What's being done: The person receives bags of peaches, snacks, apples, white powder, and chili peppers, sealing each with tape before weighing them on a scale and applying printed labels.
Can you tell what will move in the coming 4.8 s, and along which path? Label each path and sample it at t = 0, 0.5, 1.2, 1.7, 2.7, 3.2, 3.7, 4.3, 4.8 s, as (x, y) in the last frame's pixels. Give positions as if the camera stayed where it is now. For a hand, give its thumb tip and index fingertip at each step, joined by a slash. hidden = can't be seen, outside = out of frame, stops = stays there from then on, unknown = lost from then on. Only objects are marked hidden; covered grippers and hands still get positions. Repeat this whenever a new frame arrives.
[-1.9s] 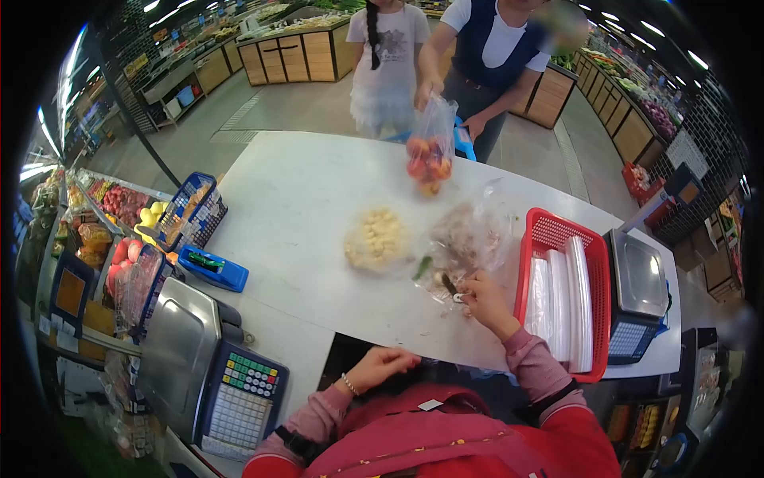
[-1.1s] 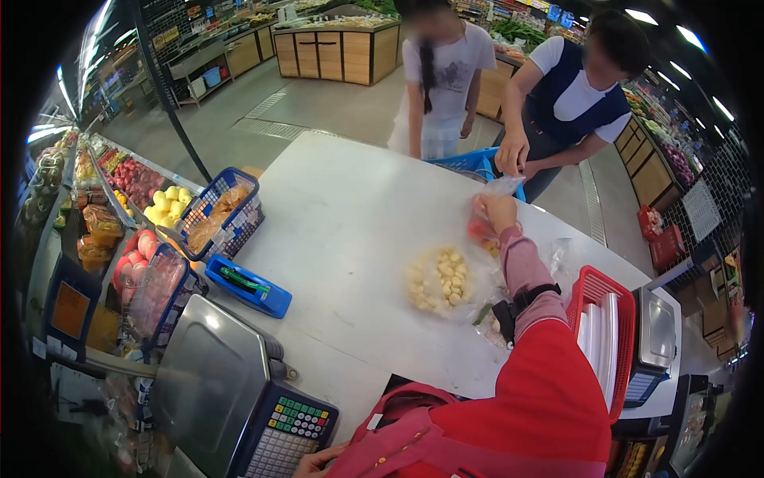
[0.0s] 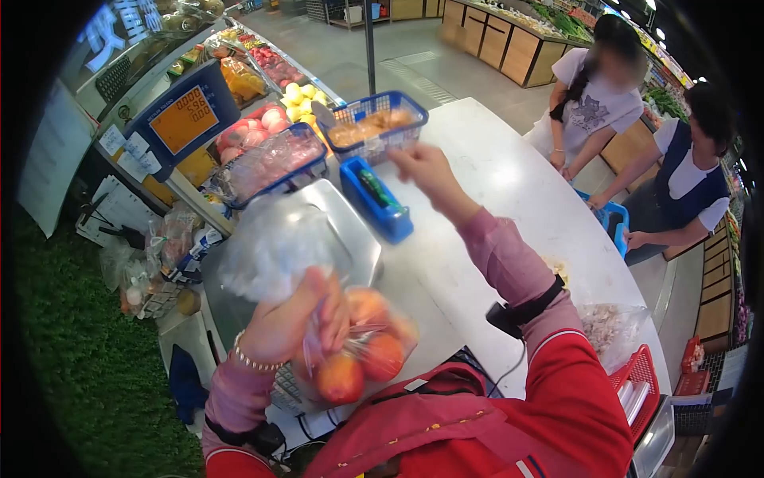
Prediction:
clear bag of peaches: (352, 344) (283, 268) (270, 285) (264, 285) (251, 295) (280, 297) (276, 288) (252, 293) (255, 292)
strip of green tape: hidden hidden hidden (238, 244) (247, 271) (252, 284) (246, 273) (226, 262) (233, 254)
left hand: (312, 265)/(324, 317) (218, 224)/(248, 256) (251, 252)/(247, 237) (239, 253)/(227, 245) (232, 244)/(230, 238) (256, 313)/(263, 311) (238, 281)/(244, 283) (227, 239)/(226, 233) (221, 257)/(216, 240)
right hand: (388, 155)/(390, 167) (402, 203)/(394, 204) (332, 211)/(330, 212) (261, 251)/(238, 237) (252, 268)/(249, 244) (258, 268)/(220, 253) (232, 258)/(209, 245) (245, 276)/(243, 256) (235, 241)/(239, 238)

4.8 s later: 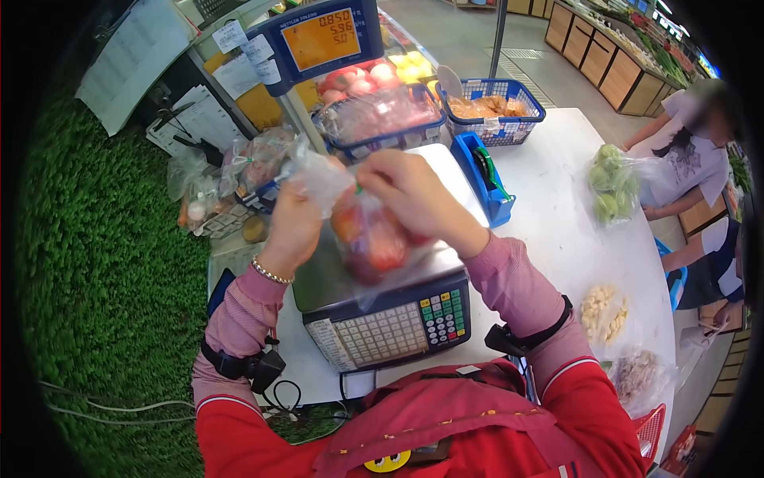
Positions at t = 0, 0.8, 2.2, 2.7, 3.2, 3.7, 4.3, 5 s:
clear bag of peaches: (372, 235) (381, 228) (383, 215) (389, 210) (395, 219) (441, 237) (637, 268) (656, 293)
strip of green tape: (358, 189) (345, 180) (347, 179) hidden hidden hidden (692, 272) hidden
white printed price label: hidden hidden hidden hidden (438, 254) (452, 249) (593, 288) (659, 309)
left hand: (343, 188)/(339, 169) (338, 189)/(323, 169) (302, 247)/(305, 240) (355, 175)/(360, 183) (343, 168)/(356, 171) (407, 210)/(408, 212) (544, 260)/(556, 221) (495, 265)/(498, 267)
right hand: (363, 176)/(365, 175) (433, 327)/(456, 291) (461, 337)/(459, 303) (479, 262)/(484, 248) (456, 254)/(458, 261) (487, 230)/(496, 200) (686, 266)/(676, 271) (674, 279)/(669, 287)

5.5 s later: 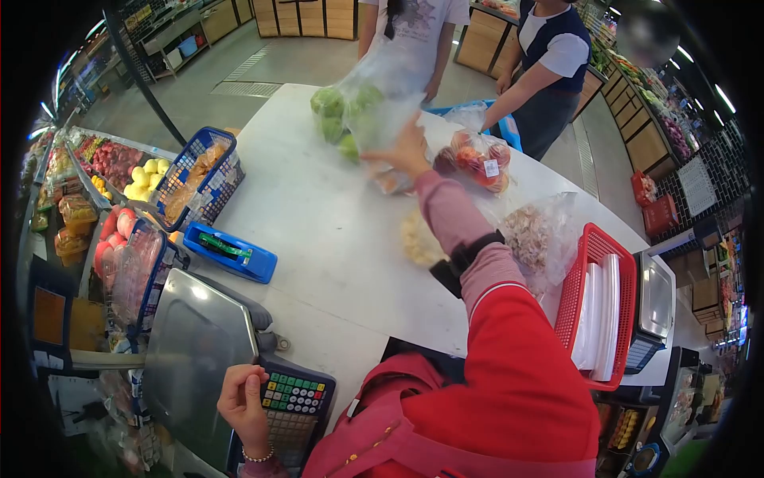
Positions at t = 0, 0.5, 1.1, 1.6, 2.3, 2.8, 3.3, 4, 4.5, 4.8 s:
clear bag of snack packets: (392, 174) (304, 237) (204, 435) (178, 426) (176, 387) (190, 403) (205, 384) (207, 396) (212, 387) (197, 374)
strip of green tape: hidden hidden hidden (234, 253) (216, 253) (166, 396) (167, 398) (169, 400) (170, 389) (152, 388)
left hand: (253, 374)/(259, 372) (236, 360)/(223, 341) (127, 421)/(140, 425) (157, 435)/(157, 428) (114, 379)/(122, 359) (135, 370)/(135, 356) (174, 402)/(157, 394) (153, 382)/(160, 382) (158, 395)/(151, 383) (141, 390)/(142, 381)
right hand: (370, 151)/(424, 109) (296, 114)/(288, 121) (236, 257)/(243, 252) (237, 255)/(239, 253) (222, 259)/(223, 259) (165, 412)/(162, 403) (159, 377)/(127, 380) (177, 408)/(161, 402) (161, 381)/(159, 376) (238, 344)/(232, 337)

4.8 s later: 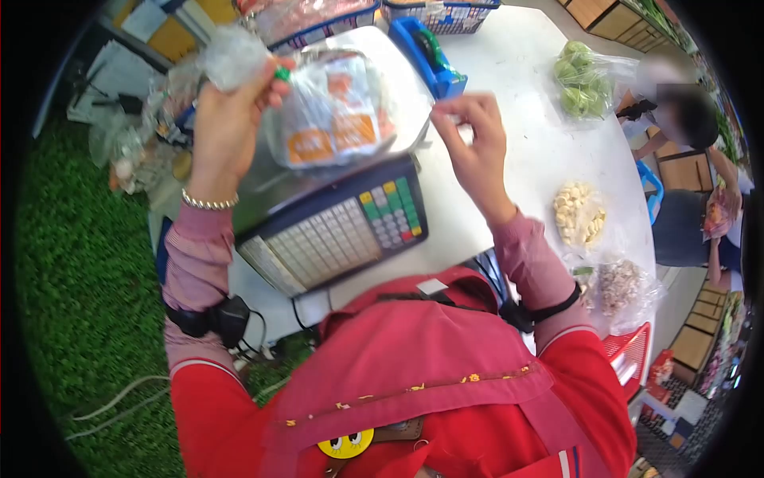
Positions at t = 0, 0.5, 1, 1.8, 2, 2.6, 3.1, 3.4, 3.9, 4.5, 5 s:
clear bag of snack packets: (331, 114) (316, 109) stops
white printed price label: hidden hidden hidden hidden hidden (449, 151) (436, 160) (426, 168) (404, 184) (350, 195) (363, 211)
left hand: (269, 62)/(279, 57) (253, 160)/(222, 133) (291, 216)/(262, 186) (295, 197)/(286, 180) (305, 200)/(303, 186) (309, 196)/(308, 183) (317, 198)/(317, 186) (319, 200)/(319, 188) (407, 208)/(408, 201) (351, 216)/(359, 204) (360, 234)/(366, 231)
right hand: (436, 121)/(439, 110) (405, 230)/(408, 204) (400, 221)/(407, 205) (427, 205)/(425, 180) (436, 149)/(443, 133) (444, 156)/(443, 135) (441, 153)/(443, 145) (442, 154)/(448, 147) (428, 195)/(435, 193) (400, 140)/(392, 151) (379, 190)/(386, 190)

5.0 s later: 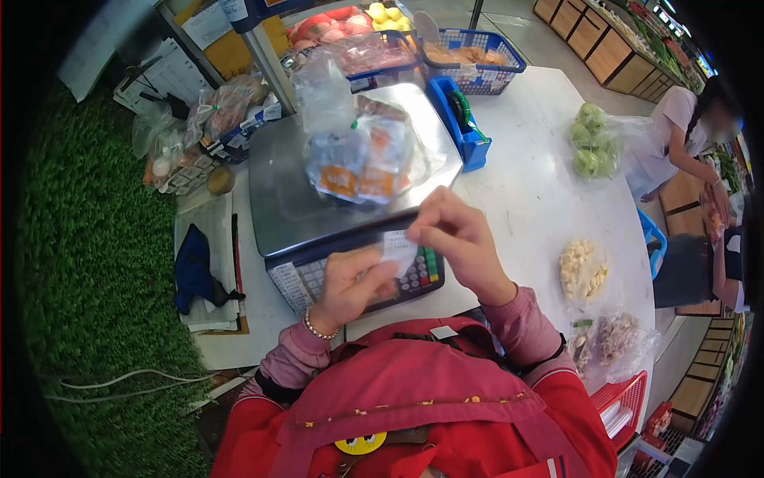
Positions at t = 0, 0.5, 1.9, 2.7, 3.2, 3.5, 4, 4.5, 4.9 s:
clear bag of snack packets: (362, 155) (362, 155) (362, 155) (338, 122) (491, 142) (622, 212) (651, 232) stops
clear bag of green apples: (593, 142) (593, 142) (593, 142) (593, 142) (593, 142) (593, 142) (588, 144) (583, 146) (577, 181)
white printed price label: (398, 252) (371, 289) (387, 278) (372, 299) hidden hidden hidden hidden hidden
white printed price label: (401, 244) (473, 169) hidden hidden hidden hidden hidden hidden hidden
left hand: (391, 272)/(396, 269) (366, 292)/(371, 301) (383, 282)/(388, 286) (363, 285)/(372, 297) (355, 361)/(359, 360) (349, 363)/(356, 353) unknown
right hand: (414, 236)/(419, 236) (490, 171)/(491, 170) (382, 139)/(398, 110) (365, 89)/(369, 78) (543, 100)/(532, 90) (635, 192)/(638, 187) unknown

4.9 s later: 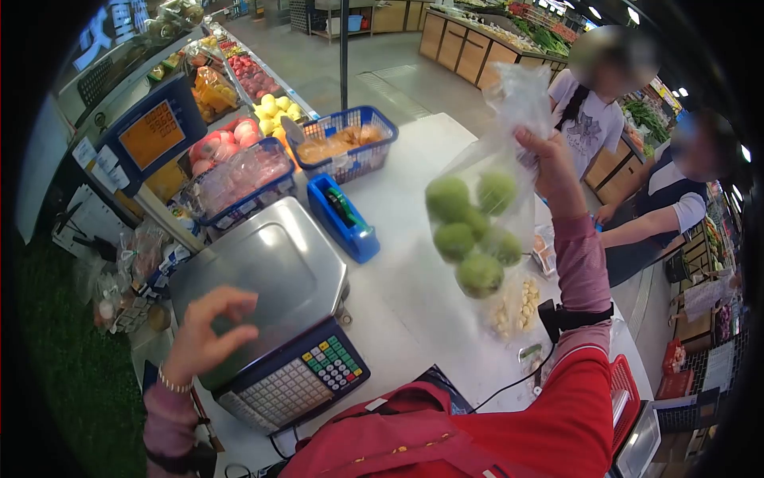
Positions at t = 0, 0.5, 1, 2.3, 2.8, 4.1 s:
clear bag of green apples: (475, 227) (305, 327) (264, 292) (241, 284) (246, 288) (250, 298)
strip of green tape: hidden hidden hidden (210, 345) (184, 252) hidden
left hand: (257, 339)/(253, 302) (295, 331)/(248, 252) (194, 241)/(196, 227) (174, 238)/(174, 215) (163, 280)/(163, 265) (164, 274)/(162, 272)
right hand: (514, 135)/(508, 125) (126, 285)/(145, 265) (356, 214)/(366, 217) (205, 368)/(203, 357) (176, 252)/(161, 252) (179, 273)/(182, 270)

